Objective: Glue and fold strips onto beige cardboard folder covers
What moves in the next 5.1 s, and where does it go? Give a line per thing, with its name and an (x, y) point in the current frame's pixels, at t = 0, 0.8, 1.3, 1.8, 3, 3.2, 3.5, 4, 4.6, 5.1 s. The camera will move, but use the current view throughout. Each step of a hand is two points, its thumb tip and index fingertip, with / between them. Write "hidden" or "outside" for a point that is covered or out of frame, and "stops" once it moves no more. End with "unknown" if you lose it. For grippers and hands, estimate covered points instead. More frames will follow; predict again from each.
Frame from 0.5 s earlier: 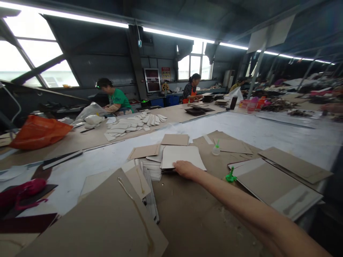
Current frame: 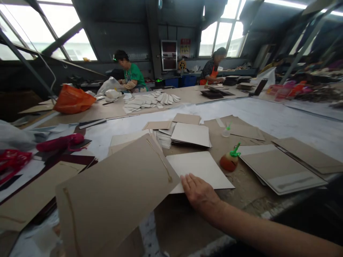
white folder cover sheet: (199, 171) (191, 167) stops
beige cardboard panel: hidden (172, 174) (191, 170) (210, 177) (198, 193) (197, 193) (197, 194) (195, 194) (196, 194) (198, 193)
right hand: (190, 186)/(180, 179) (156, 219)/(173, 227) (184, 191)/(191, 206) (241, 189)/(259, 207) (227, 192)/(232, 200) (227, 193)/(232, 201) (226, 194)/(230, 201) (225, 194)/(227, 200) (225, 195)/(228, 201) (225, 195)/(232, 203)

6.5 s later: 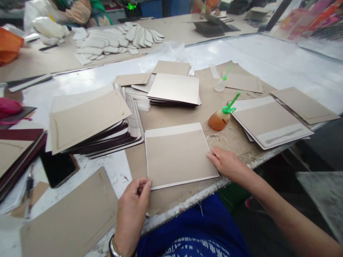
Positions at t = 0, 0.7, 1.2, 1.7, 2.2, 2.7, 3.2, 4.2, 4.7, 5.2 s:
amber glue bottle with green nozzle: (219, 119) (219, 119) (219, 119) (219, 119) (219, 119) (219, 119) (219, 119) (219, 119) (220, 120) (233, 127)
left hand: (152, 182)/(150, 183) (150, 182)/(148, 183) (153, 182)/(150, 184) (150, 181)/(150, 185) (150, 181)/(150, 184) (151, 181)/(151, 184) (151, 183)/(151, 187) (145, 185)/(163, 176) (154, 167)/(151, 158) (164, 162)/(157, 159)
right hand: (210, 155)/(212, 161) (209, 155)/(210, 159) (209, 155)/(209, 157) (209, 155)/(210, 157) (209, 155)/(211, 157) (209, 155)/(210, 157) (209, 155)/(210, 157) (174, 165)/(172, 143) (215, 123)/(230, 112) (227, 135)/(233, 121)

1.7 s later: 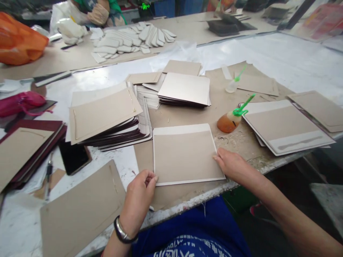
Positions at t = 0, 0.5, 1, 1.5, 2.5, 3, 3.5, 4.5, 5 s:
amber glue bottle with green nozzle: (229, 121) (229, 121) (229, 121) (229, 121) (229, 121) (229, 122) (243, 130) (229, 216) (222, 214)
left hand: (157, 177)/(156, 181) (157, 178)/(156, 181) (158, 178)/(157, 181) (158, 179)/(157, 183) (150, 181)/(169, 174) (161, 165)/(158, 156) (172, 160)/(164, 157) (166, 199)/(171, 192) (165, 199)/(171, 192)
right hand: (216, 157)/(217, 160) (216, 157)/(217, 159) (216, 158)/(217, 160) (216, 158)/(217, 160) (180, 164)/(180, 143) (224, 125)/(241, 115) (237, 138)/(244, 125) (226, 228)/(232, 202) (214, 223)/(218, 202)

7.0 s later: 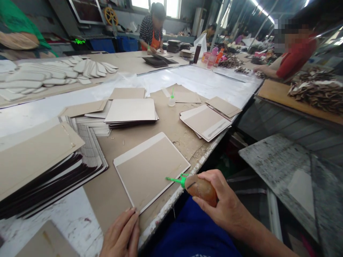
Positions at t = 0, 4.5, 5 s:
amber glue bottle with green nozzle: (200, 190) (171, 129) (171, 129)
translucent white strip: hidden (94, 133) (135, 185)
right hand: (200, 196)/(198, 178) (115, 134)/(112, 137) (161, 158)/(155, 157)

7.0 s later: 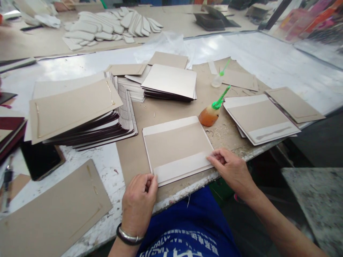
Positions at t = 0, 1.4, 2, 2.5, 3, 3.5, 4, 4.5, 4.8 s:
left hand: (155, 177)/(155, 183) (161, 196)/(164, 180) (159, 196)/(165, 180) (158, 196)/(164, 180) (159, 195)/(165, 179) (159, 194)/(164, 179) (158, 194)/(166, 181) (156, 192)/(161, 178) (157, 193)/(154, 176)
right hand: (210, 157)/(212, 158) (210, 158)/(213, 159) (210, 158)/(213, 158) (210, 159)/(213, 158) (219, 158)/(218, 155) (210, 174)/(205, 159) (221, 159)/(215, 158) (224, 154)/(218, 157) (214, 152)/(216, 159)

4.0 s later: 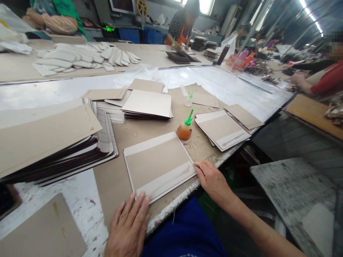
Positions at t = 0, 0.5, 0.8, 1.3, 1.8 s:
white folder cover sheet: (150, 143) (150, 143) (150, 144) (146, 145) (147, 151)
beige cardboard panel: (159, 166) (159, 166) (158, 168) (155, 169) (157, 179)
translucent white strip: (166, 182) (166, 182) (167, 182) (161, 185) (165, 203)
left hand: (143, 216)/(149, 198) (141, 216)/(145, 197) (141, 216)/(136, 196) (119, 200)/(122, 190) (135, 210)/(130, 196)
right hand: (197, 167)/(193, 167) (198, 162)/(195, 165) (190, 162)/(194, 168) (187, 168)/(191, 172) (193, 177)/(196, 182)

